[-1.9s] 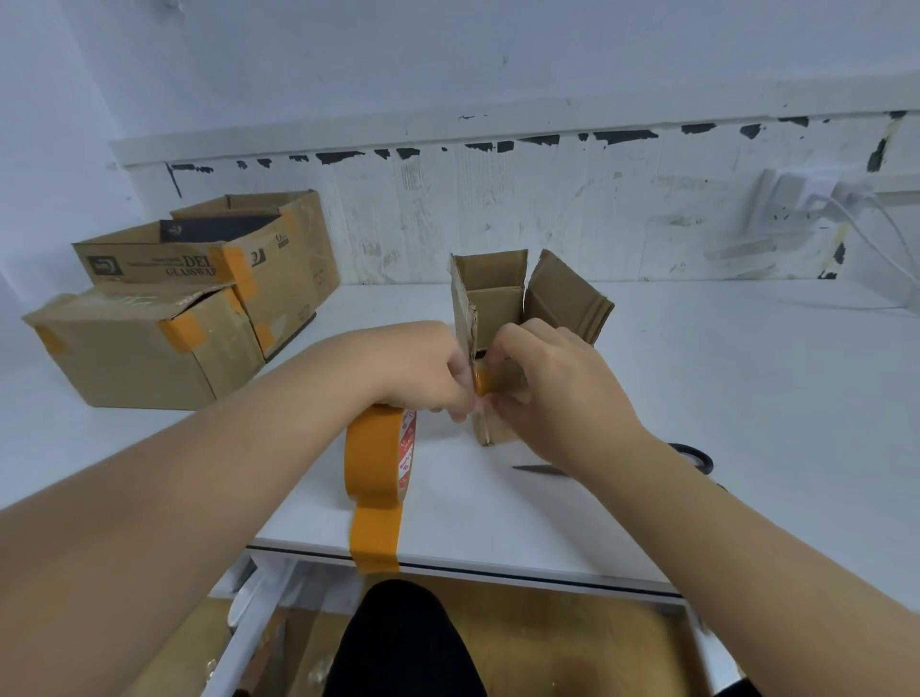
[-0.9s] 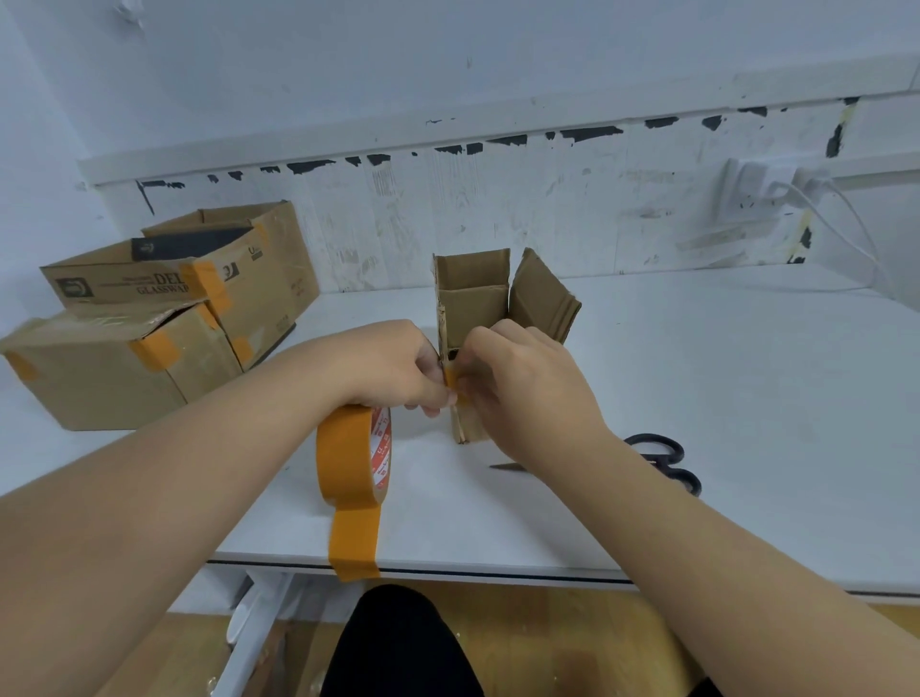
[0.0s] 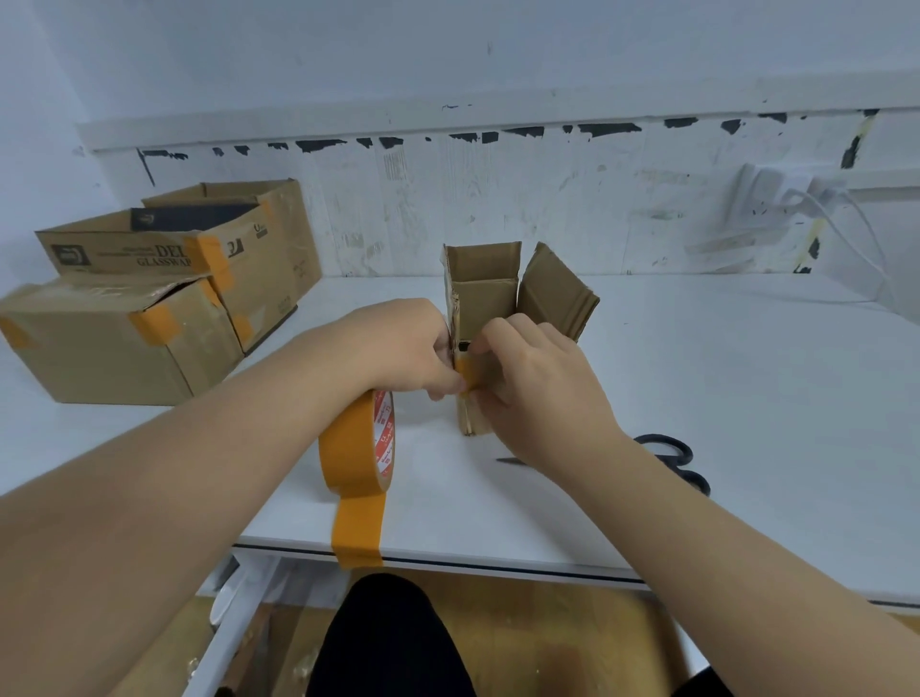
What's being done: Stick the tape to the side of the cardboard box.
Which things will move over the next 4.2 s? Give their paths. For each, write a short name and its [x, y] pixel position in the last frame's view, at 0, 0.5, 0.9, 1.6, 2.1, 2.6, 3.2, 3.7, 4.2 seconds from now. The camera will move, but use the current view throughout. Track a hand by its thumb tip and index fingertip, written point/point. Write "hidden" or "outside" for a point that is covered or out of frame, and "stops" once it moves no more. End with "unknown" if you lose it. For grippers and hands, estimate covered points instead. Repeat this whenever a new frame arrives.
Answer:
small open cardboard box with white label: [500, 331] [502, 330] [502, 335] [469, 317] [510, 327] [521, 332] [518, 331] stops
piece of orange tape: [464, 369] [465, 368] [457, 369] hidden hidden hidden hidden hidden [446, 354]
left hand: [469, 378]/[451, 390] [464, 393]/[455, 401] [461, 382]/[441, 391] [459, 339]/[483, 299] [513, 347]/[534, 310] [526, 352]/[540, 356] [511, 354]/[527, 311] [520, 363]/[526, 332] [520, 360]/[524, 339]
right hand: [486, 387]/[489, 362] [486, 381]/[490, 365] [557, 356]/[527, 326] [509, 344]/[504, 272] [546, 321]/[540, 296] [536, 360]/[553, 267] [542, 354]/[535, 280] [539, 359]/[527, 286] [536, 361]/[526, 302]

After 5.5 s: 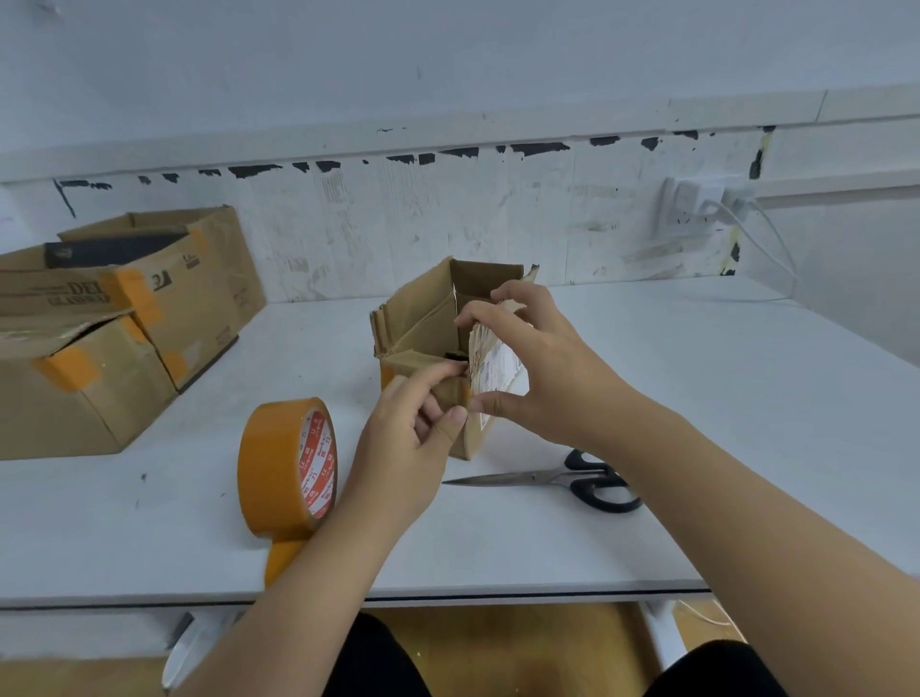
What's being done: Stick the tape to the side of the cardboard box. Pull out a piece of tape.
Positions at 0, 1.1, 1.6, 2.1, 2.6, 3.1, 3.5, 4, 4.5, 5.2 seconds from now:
orange tape roll: [287, 469] [287, 469] [287, 469] [282, 470] [285, 466] [266, 492] [271, 495] [273, 495] [270, 496] [266, 501]
left hand: [461, 403]/[466, 364] [457, 387]/[462, 349] [369, 642]/[384, 694] [281, 612]/[312, 610] [288, 619]/[306, 643] outside outside [315, 596]/[332, 625] [331, 644]/[337, 650] [340, 649]/[322, 667]
right hand: [471, 407]/[460, 322] [471, 395]/[458, 316] [410, 405]/[384, 383] [262, 509]/[290, 515] [275, 520]/[300, 521] [262, 549]/[299, 544] [265, 574]/[294, 560] [264, 578]/[287, 562] [274, 577]/[281, 533] [399, 505]/[381, 493]

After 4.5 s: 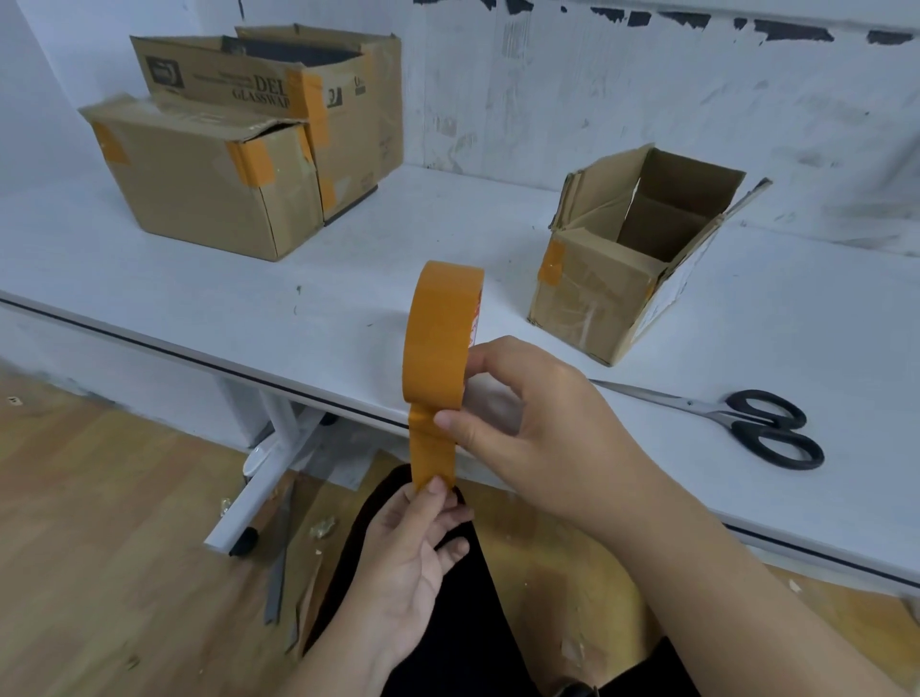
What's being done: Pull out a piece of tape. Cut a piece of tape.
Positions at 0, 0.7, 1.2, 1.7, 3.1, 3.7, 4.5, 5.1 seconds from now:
black-handled scissors: [716, 412] [716, 412] [714, 415] [593, 574] [534, 503] [548, 515] [530, 499] [553, 527]
left hand: [446, 485]/[447, 492] [457, 492]/[441, 500] [444, 506]/[443, 500] [430, 497]/[440, 508] [433, 498]/[437, 503] [446, 498]/[435, 497] [461, 511]/[445, 511] [442, 514]/[430, 528]
right hand: [436, 408]/[441, 373] [579, 381]/[562, 363] [758, 456]/[750, 431] [614, 602]/[638, 552] [549, 516]/[586, 524] [562, 523]/[591, 526] [544, 503]/[590, 524] [566, 526]/[603, 531]

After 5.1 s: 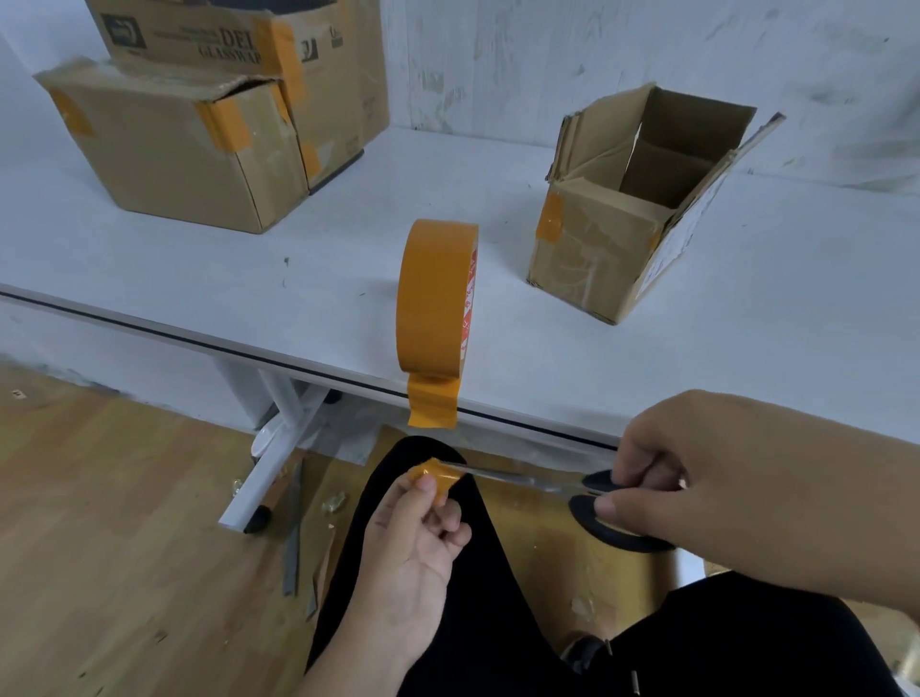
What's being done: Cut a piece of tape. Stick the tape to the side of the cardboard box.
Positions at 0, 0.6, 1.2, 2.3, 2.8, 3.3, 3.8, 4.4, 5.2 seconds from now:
black-handled scissors: [561, 489] [697, 384] [792, 372] stops
piece of orange tape: [436, 479] [524, 514] [717, 336] [663, 259] [658, 264] [651, 245] [643, 250] stops
left hand: [447, 482]/[436, 497] [586, 566]/[499, 548] [814, 367]/[709, 357] [660, 247]/[643, 255] [650, 260]/[633, 277] [652, 239]/[639, 251] [641, 241]/[624, 258] [644, 238]/[617, 255] [641, 239]/[613, 248]
right hand: [574, 487]/[612, 491] [743, 423]/[745, 401] [750, 319]/[712, 342] [690, 264]/[692, 269] [682, 261]/[682, 269] [679, 245]/[681, 250] [670, 253]/[666, 257] [663, 254]/[661, 257] [662, 250]/[659, 256]

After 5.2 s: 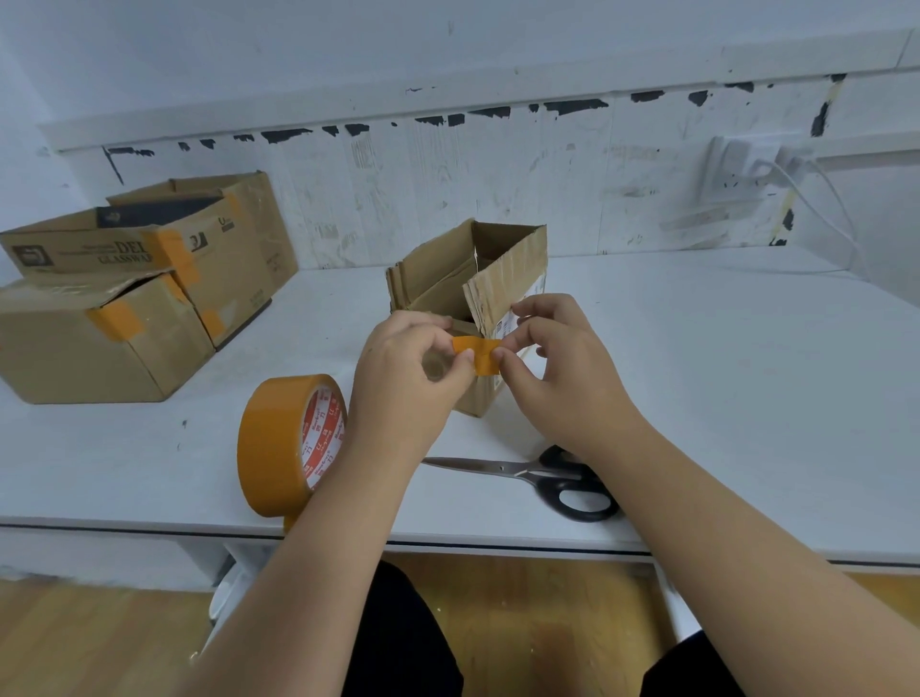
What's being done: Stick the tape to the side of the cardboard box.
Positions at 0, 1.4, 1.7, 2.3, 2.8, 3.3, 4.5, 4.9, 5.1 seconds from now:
left hand: [468, 352]/[455, 360] [462, 334]/[465, 323] [469, 335]/[467, 324] [467, 340]/[470, 322] [466, 358]/[471, 316] [465, 357]/[473, 316] [473, 332]/[473, 325] [466, 331]/[475, 325] [461, 330]/[473, 322]
right hand: [498, 352]/[498, 357] [493, 347]/[496, 349] [489, 344]/[511, 317] [485, 333]/[477, 266] [478, 368]/[476, 271] [493, 357]/[478, 271] [483, 334]/[482, 273] [493, 329]/[481, 275] [492, 330]/[485, 271]

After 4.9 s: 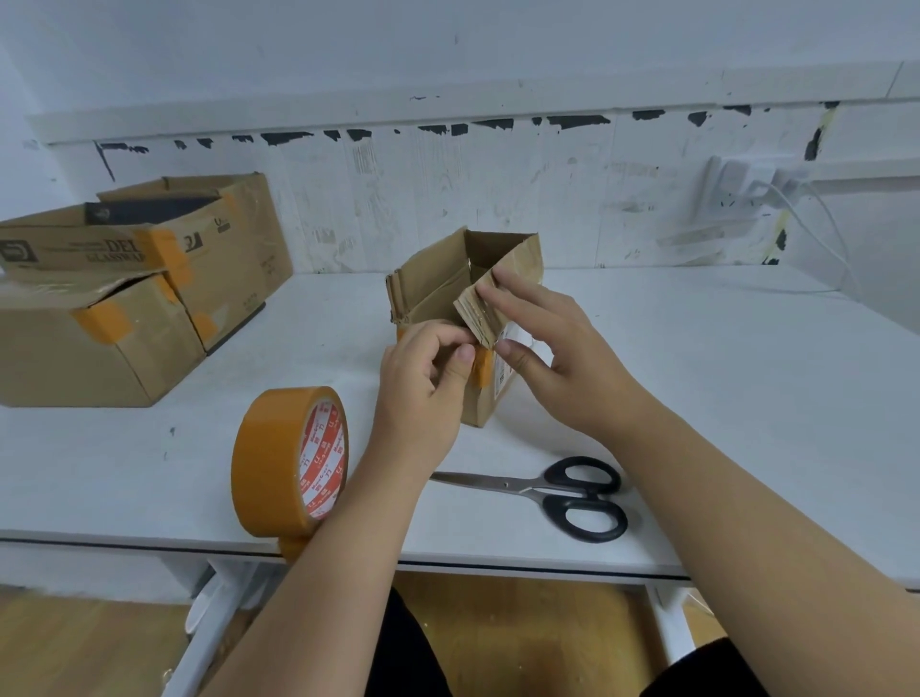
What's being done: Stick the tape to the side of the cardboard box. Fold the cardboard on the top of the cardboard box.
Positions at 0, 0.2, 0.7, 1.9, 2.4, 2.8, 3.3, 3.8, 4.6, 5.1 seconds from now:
small open cardboard box with white label: [466, 318] [469, 317] [467, 318] [467, 318] [468, 318] [468, 315] [500, 316] [486, 322] [477, 323] [476, 319]
piece of orange tape: [483, 368] [480, 365] [476, 363] [483, 369] [482, 369] [481, 356] [457, 350] hidden hidden hidden
left hand: [472, 341]/[481, 336] [467, 340]/[478, 332] [464, 369]/[480, 328] [482, 344]/[480, 339] [479, 347]/[481, 335] [507, 353]/[484, 325] [464, 346]/[462, 344] [454, 336]/[387, 270] [509, 345]/[492, 265] [468, 355]/[481, 267]
right hand: [498, 341]/[488, 285] [497, 341]/[491, 281] [487, 371]/[489, 284] [493, 343]/[492, 281] [490, 346]/[492, 281] [514, 337]/[503, 276] [587, 328]/[594, 255] [592, 331]/[575, 252] [519, 326]/[515, 299] [507, 332]/[488, 286]

